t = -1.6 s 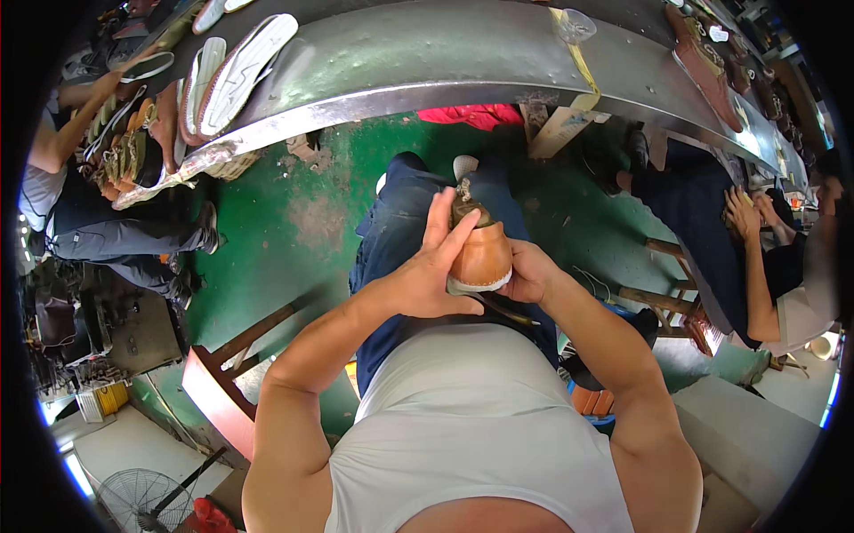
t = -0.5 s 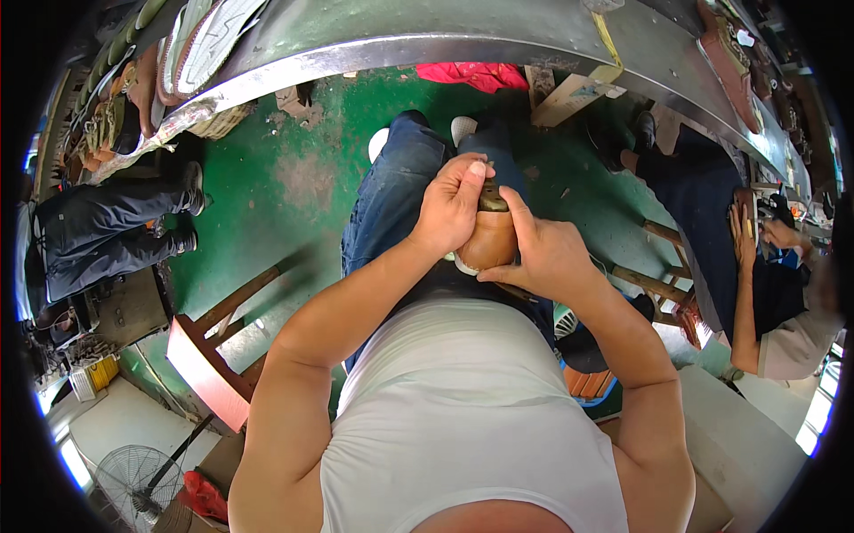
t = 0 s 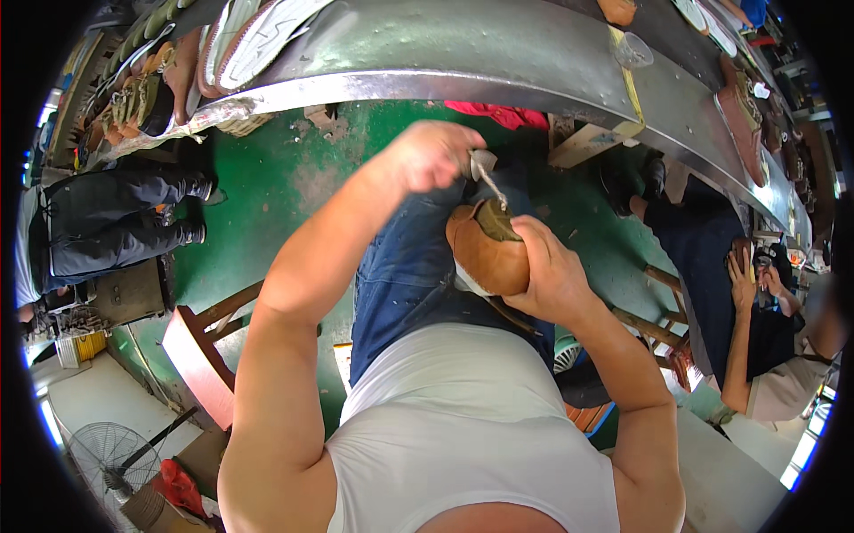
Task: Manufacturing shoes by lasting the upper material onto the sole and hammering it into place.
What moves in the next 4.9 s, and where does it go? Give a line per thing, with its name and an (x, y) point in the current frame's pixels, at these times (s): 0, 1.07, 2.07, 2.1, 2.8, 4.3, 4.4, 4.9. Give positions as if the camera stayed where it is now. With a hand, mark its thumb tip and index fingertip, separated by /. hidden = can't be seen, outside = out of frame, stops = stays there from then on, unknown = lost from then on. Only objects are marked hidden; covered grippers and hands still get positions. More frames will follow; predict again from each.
metal lasting pliers: (514, 317) (541, 292) (502, 267) (506, 268) (515, 222) (520, 259) (522, 250) (506, 232)
left hand: (475, 146)/(486, 149) (462, 238)/(463, 240) (459, 222)/(464, 224) (460, 223)/(465, 221) (476, 258)/(488, 223) (472, 222)/(464, 226) (482, 226)/(469, 233) (470, 199)/(484, 206)
right hand: (509, 283)/(521, 224) (560, 331)/(550, 307) (516, 292)/(518, 265) (519, 288)/(523, 262) (520, 244)/(533, 245) (523, 289)/(521, 286) (525, 284)/(521, 282) (514, 255)/(525, 256)

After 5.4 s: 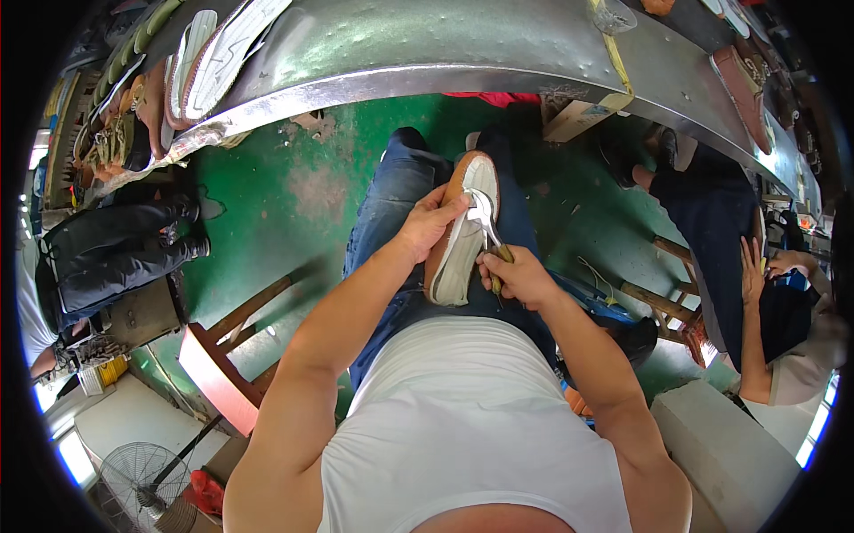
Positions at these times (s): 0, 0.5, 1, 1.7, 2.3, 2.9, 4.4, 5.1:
tan leather shoe with white insole: (462, 229) (467, 236) (466, 232) (469, 227) (480, 222) (452, 235) outside outside
metal lasting pliers: (491, 236) (499, 186) (488, 254) (496, 247) (507, 299) (525, 246) (497, 213) (520, 245)
left hand: (468, 196)/(469, 186) (480, 204)/(473, 193) (480, 205)/(473, 195) (480, 203)/(470, 190) (479, 251)/(448, 203) (437, 257)/(432, 218) outside outside
right hand: (488, 257)/(486, 268) (510, 210)/(516, 227) (517, 276)/(513, 245) (510, 264)/(519, 258) (523, 316)/(534, 311) (522, 266)/(523, 276) (501, 194)/(485, 214) (527, 248)/(510, 266)

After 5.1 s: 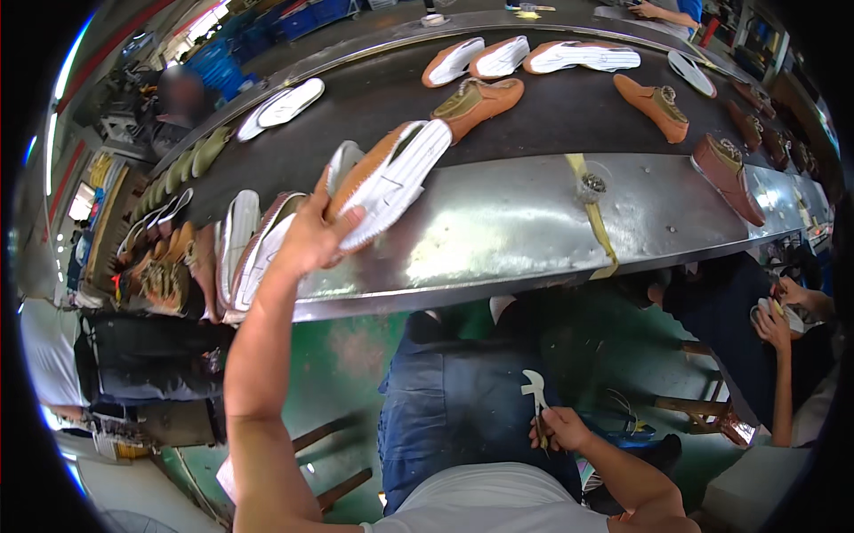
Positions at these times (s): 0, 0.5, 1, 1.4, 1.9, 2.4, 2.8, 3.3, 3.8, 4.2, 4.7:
metal lasting pliers: (539, 405) (540, 401) (548, 406) (494, 425) (485, 391) (507, 369) (512, 377) (534, 379) (508, 427) (499, 431) (524, 403)
tan leather shoe with white insole: (391, 183) (407, 247) (461, 397) (464, 422) (460, 412) (474, 408) (476, 403) (482, 407) (500, 398) stops
tan leather shoe with white insole: (339, 173) (337, 265) stops
left hand: (362, 218)/(342, 188) (461, 219)/(439, 177) (463, 382)/(433, 324) (461, 404)/(451, 364) (448, 381)/(444, 353) (463, 367)/(463, 345) (454, 385)/(459, 357) (466, 429)/(475, 384) (492, 441)/(466, 393) (456, 398)/(463, 386) (485, 411)/(484, 381)
right hand: (544, 408)/(532, 424) (548, 405)/(533, 421) (541, 437)/(538, 423) (499, 452)/(491, 444) (495, 412)/(499, 401) (509, 410)/(518, 406) (495, 414)/(517, 399) (532, 409)/(540, 400) (536, 440)/(524, 416) (521, 449)/(519, 431) (534, 421)/(537, 410)

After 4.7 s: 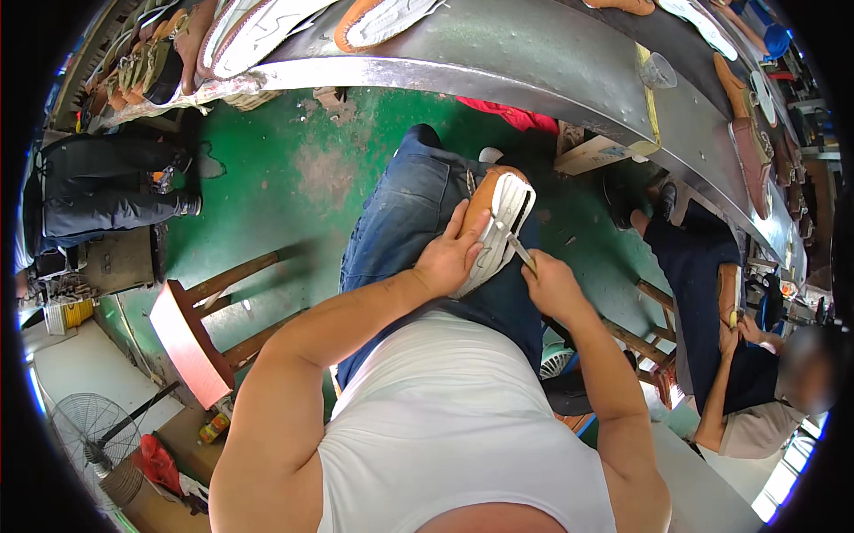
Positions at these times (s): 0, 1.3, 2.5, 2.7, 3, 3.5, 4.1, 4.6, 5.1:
metal lasting pliers: (519, 249) (537, 264) (498, 239) (503, 254) (526, 251) (521, 201) (495, 262) (491, 273) (496, 304)
tan leather shoe with white insole: (492, 229) (475, 238) stops
left hand: (476, 246)/(484, 210) (482, 239)/(477, 211) (479, 200)/(487, 197) (487, 207)/(490, 202) (494, 210)/(492, 206) (494, 218)/(490, 213) (496, 223)/(496, 216) (486, 216)/(484, 212) (487, 245)/(476, 207)
right hand: (525, 273)/(530, 262) (539, 291)/(538, 275) (496, 259)/(495, 272) (499, 269)/(491, 279) (535, 273)/(522, 274) (527, 224)/(533, 242) (525, 286)/(524, 257) (499, 291)/(504, 278) (518, 321)/(522, 310)

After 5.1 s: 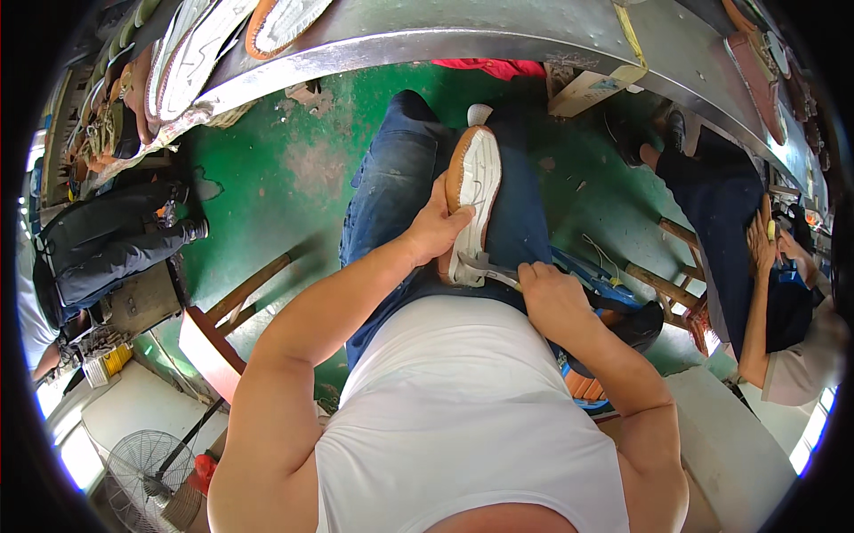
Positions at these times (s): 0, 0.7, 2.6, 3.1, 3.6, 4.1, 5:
metal lasting pliers: (496, 273) (485, 220) (528, 220) (473, 212) (478, 198) (482, 190) (500, 176)
tan leather shoe with white insole: (470, 207) (473, 203) outside outside outside outside hidden
tan leather shoe with white insole: (287, 23) (287, 23) (434, 193) (436, 215) (438, 208) (444, 207) (458, 201)
left hand: (475, 211)/(458, 172) (467, 245)/(439, 198) (429, 158)/(421, 111) (422, 181)/(420, 136) (425, 167)/(428, 132) (434, 160)/(437, 132) (430, 215)/(438, 166)
right hand: (522, 288)/(525, 275) (509, 230)/(513, 237) (524, 254)/(517, 245) (481, 245)/(472, 249) (487, 230)/(478, 224) (483, 213)/(487, 203) (482, 213)/(504, 194)

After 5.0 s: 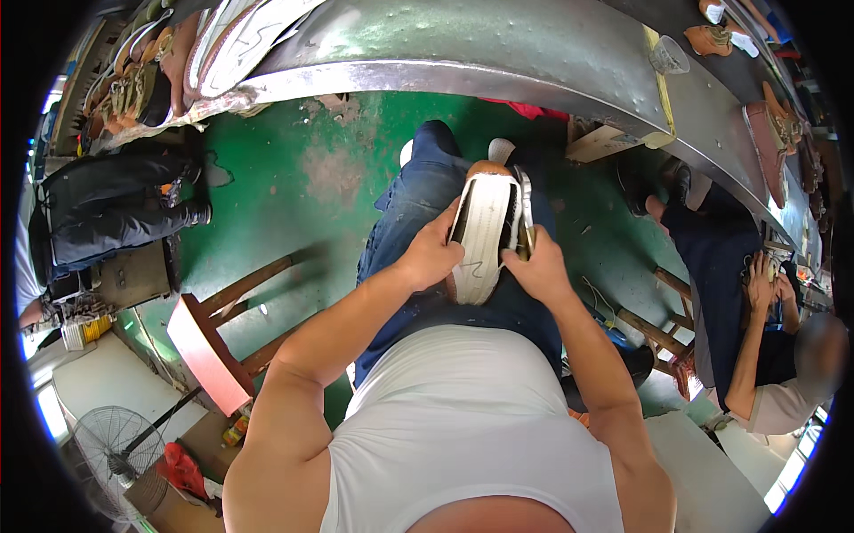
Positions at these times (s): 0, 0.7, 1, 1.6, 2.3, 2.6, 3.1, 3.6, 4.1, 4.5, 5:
metal lasting pliers: (526, 216) (503, 263) (518, 243) (519, 209) (542, 237) (568, 252) (531, 263) (529, 247) (522, 231) (509, 245) (561, 250)
tan leather shoe with white insole: (482, 235) (494, 233) (494, 224) (494, 227) (490, 218) (495, 229) (498, 244) (497, 243) (494, 245) (489, 236) (488, 239)
left hand: (456, 244)/(469, 198) (469, 222)/(482, 214) (462, 211)/(464, 201) (480, 252)/(485, 206) (462, 274)/(446, 213) (514, 202)/(494, 161) (485, 233)/(475, 239) (481, 224)/(473, 228) (475, 210)/(486, 217) (491, 206)/(489, 202) (503, 210)/(496, 204)
right hand: (505, 249)/(526, 234) (522, 290)/(528, 276) (529, 273)/(533, 242) (526, 233)/(536, 234) (538, 258)/(537, 268) (558, 277)/(556, 278) (539, 295)/(533, 292) (544, 278)/(544, 270) (542, 260)/(555, 265) (503, 271)/(504, 276) (569, 272)/(552, 271)

